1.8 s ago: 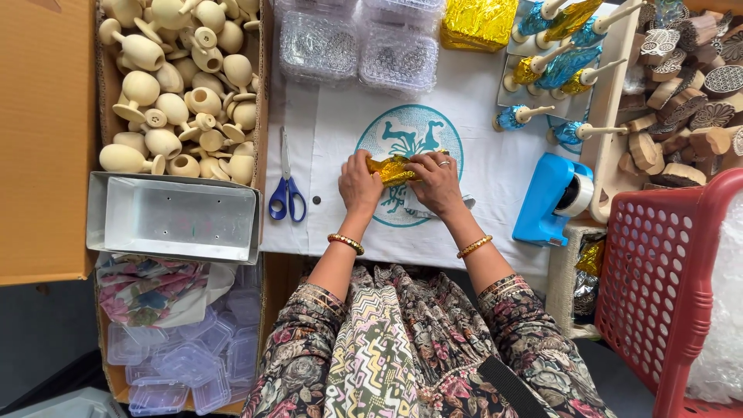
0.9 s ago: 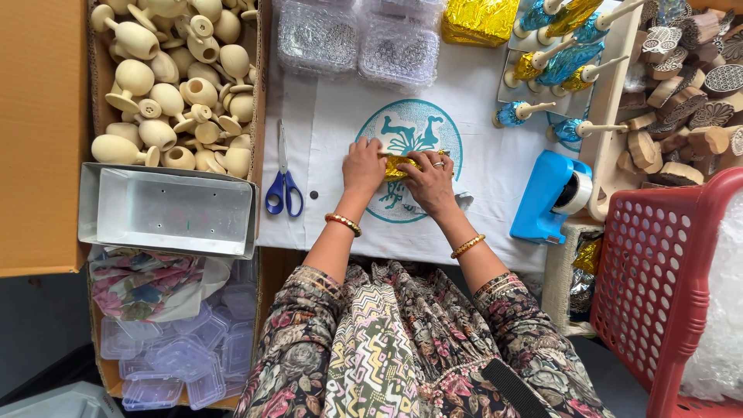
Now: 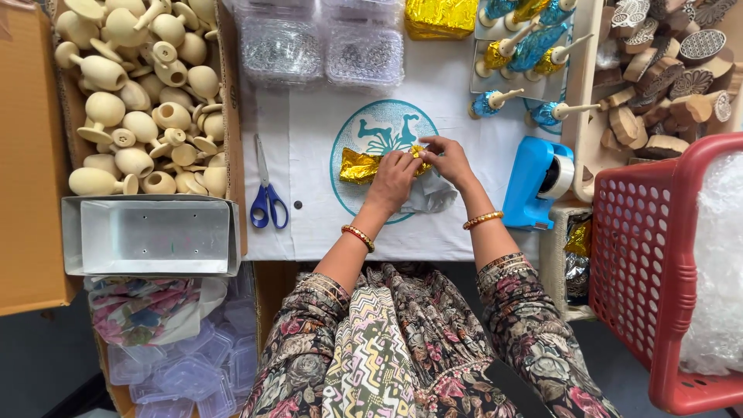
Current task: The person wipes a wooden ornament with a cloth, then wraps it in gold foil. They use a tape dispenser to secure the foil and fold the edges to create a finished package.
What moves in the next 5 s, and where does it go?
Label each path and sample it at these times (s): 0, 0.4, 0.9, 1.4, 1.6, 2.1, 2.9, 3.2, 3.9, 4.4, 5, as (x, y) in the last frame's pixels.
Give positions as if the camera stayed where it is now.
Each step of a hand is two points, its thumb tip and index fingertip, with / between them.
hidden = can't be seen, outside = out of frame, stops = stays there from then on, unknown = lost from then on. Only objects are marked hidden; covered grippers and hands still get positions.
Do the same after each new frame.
wooden ornament in gold foil: (367, 166) (366, 166) (378, 153) (381, 136) (379, 142) (386, 153) (395, 151) (385, 149) (396, 149) (411, 156) (405, 152)
left hand: (413, 174)/(421, 158) (406, 171)/(413, 161) (398, 183)/(390, 174) (404, 173)/(389, 145) (404, 176)/(388, 145) (399, 190)/(394, 168) (393, 188)/(388, 168) (388, 185)/(380, 165) (393, 187)/(389, 168) (390, 180)/(390, 180) (391, 188)/(387, 188)
right hand: (422, 154)/(419, 142) (415, 165)/(411, 148) (414, 173)/(412, 159) (400, 182)/(406, 160) (401, 176)/(407, 165) (406, 181)/(406, 177) (409, 187)/(412, 168) (399, 197)/(407, 163) (406, 182)/(410, 166) (406, 188)/(407, 184) (410, 188)/(409, 186)

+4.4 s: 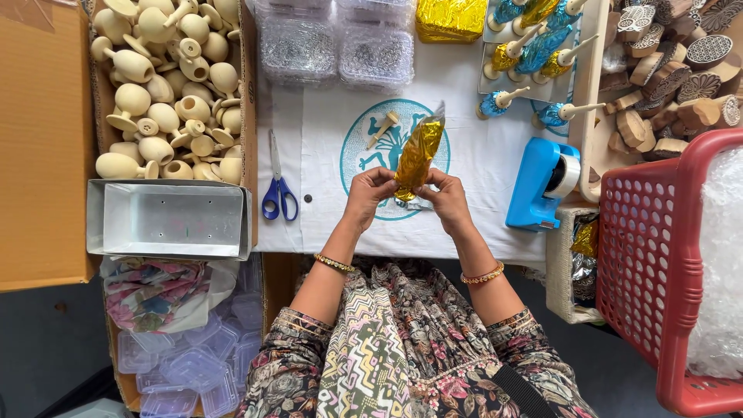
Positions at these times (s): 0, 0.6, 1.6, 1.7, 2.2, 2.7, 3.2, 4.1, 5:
wooden ornament in gold foil: (418, 157) (412, 153) (409, 158) (410, 157) (401, 164) (392, 154) (397, 165) (395, 162) (387, 155)
left hand: (397, 180)/(397, 180) (398, 188)/(394, 188) (403, 190)/(401, 187) (403, 190)/(402, 186) (409, 202)/(408, 187) (402, 194)/(400, 184) (398, 204)/(400, 189) (402, 199)/(399, 189) (394, 185)/(397, 181)

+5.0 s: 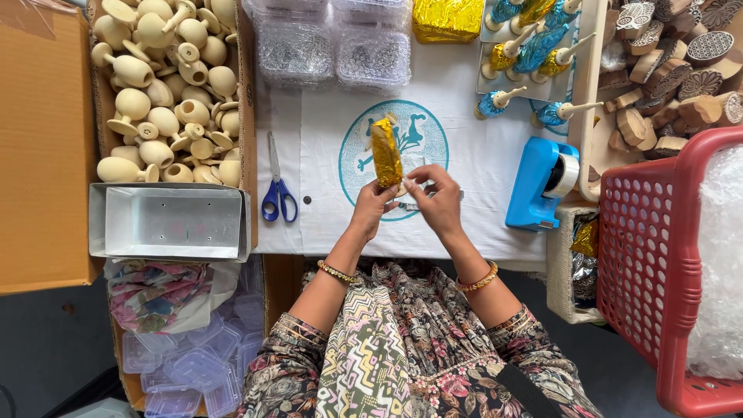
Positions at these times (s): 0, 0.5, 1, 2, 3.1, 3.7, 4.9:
wooden ornament in gold foil: (387, 154) (403, 165) (393, 179) (404, 188) (414, 180) (419, 181) (403, 165)
left hand: (394, 184)/(397, 180) (398, 199)/(395, 192) (388, 195)/(383, 183) (397, 199)/(390, 187) (401, 206)/(392, 191) (409, 211)/(402, 199) (409, 207)/(408, 189)
right hand: (406, 183)/(409, 177) (419, 146)/(422, 134) (416, 184)/(429, 157) (431, 181)/(440, 155) (425, 180)/(435, 176) (427, 171)/(438, 171) (422, 193)/(423, 194)

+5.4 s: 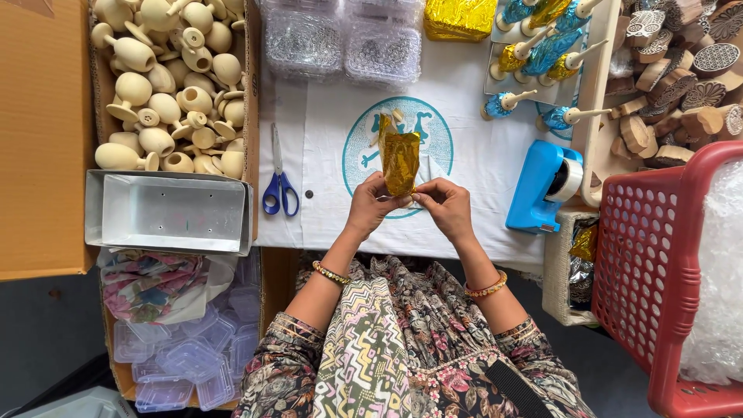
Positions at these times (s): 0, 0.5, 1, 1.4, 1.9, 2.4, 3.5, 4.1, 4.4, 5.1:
wooden ornament in gold foil: (399, 159) (393, 164) (409, 172) (407, 162) (411, 158) (408, 148) (442, 156) (455, 154) (459, 154) (451, 144)
left hand: (408, 199)/(406, 183) (406, 204)/(404, 187) (409, 218)/(408, 202) (412, 210)/(410, 194) (403, 197)/(396, 193) (405, 196)/(404, 188) (433, 201)/(431, 196) (445, 201)/(446, 195) (448, 200)/(449, 195) (443, 195)/(443, 191)
right hand: (414, 196)/(414, 192) (416, 203)/(410, 197) (412, 214)/(415, 210) (412, 197)/(416, 192) (412, 196)/(413, 192) (542, 228)/(545, 221) (536, 236)/(554, 235) (505, 232)/(520, 228) (465, 206)/(479, 199) (457, 211)/(475, 205)

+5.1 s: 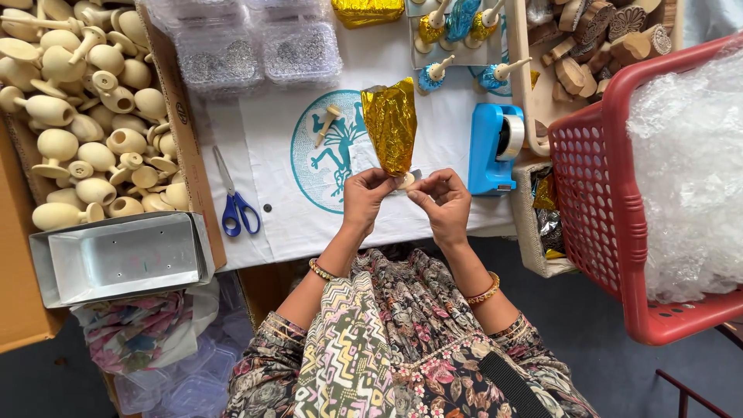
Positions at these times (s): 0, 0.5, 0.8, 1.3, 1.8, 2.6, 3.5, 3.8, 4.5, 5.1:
wooden ornament in gold foil: (391, 128) (403, 133) (406, 133) (400, 133) (409, 136) (385, 128) (360, 162) (353, 160) stops
wooden stick with disc top: (326, 124) (326, 124) (326, 124) (326, 124) (326, 124) (326, 124) (326, 124) (326, 124) (368, 127) (354, 152)
left hand: (397, 179)/(398, 176) (400, 182)/(400, 178) (397, 183)/(399, 177) (398, 182)/(396, 178) (402, 184)/(401, 180) (385, 176)/(385, 173) (354, 174)/(352, 129) (352, 175)/(346, 129) (351, 161)/(335, 134) (357, 167)/(338, 145)
right hand: (411, 192)/(427, 183) (410, 183)/(423, 175) (409, 184)/(421, 178) (407, 182)/(418, 177) (412, 185)/(417, 174) (411, 157)/(408, 143) (359, 171)/(351, 147) (379, 150)/(356, 130) (356, 136)/(356, 126) (358, 155)/(353, 149)

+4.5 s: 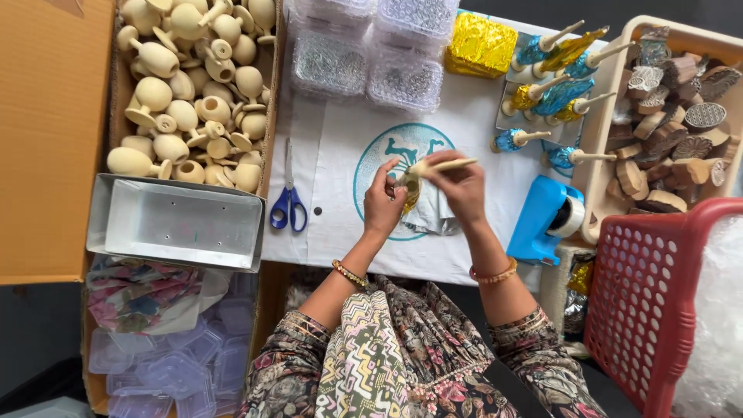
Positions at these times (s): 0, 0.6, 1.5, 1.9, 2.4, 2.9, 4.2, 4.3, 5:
wooden ornament in gold foil: (409, 189) (403, 192) (404, 193) (411, 189) (418, 185) (416, 183) (418, 185) (416, 186) (423, 182)
wooden stick with disc top: (439, 167) (409, 184) (410, 185) hidden hidden hidden hidden hidden hidden
left hand: (403, 190)/(397, 160) (406, 197)/(395, 171) (405, 197)/(395, 173) (398, 195)/(402, 172) (417, 190)/(423, 180) (417, 175)/(416, 175) (411, 188)/(419, 188) (401, 193)/(415, 191) (424, 197)/(424, 188)
right hand: (427, 173)/(430, 163) (415, 187)/(412, 180) (416, 185)/(414, 179) (424, 186)/(425, 154) (438, 175)/(435, 163) (429, 190)/(428, 175) (425, 183)/(425, 184) stops

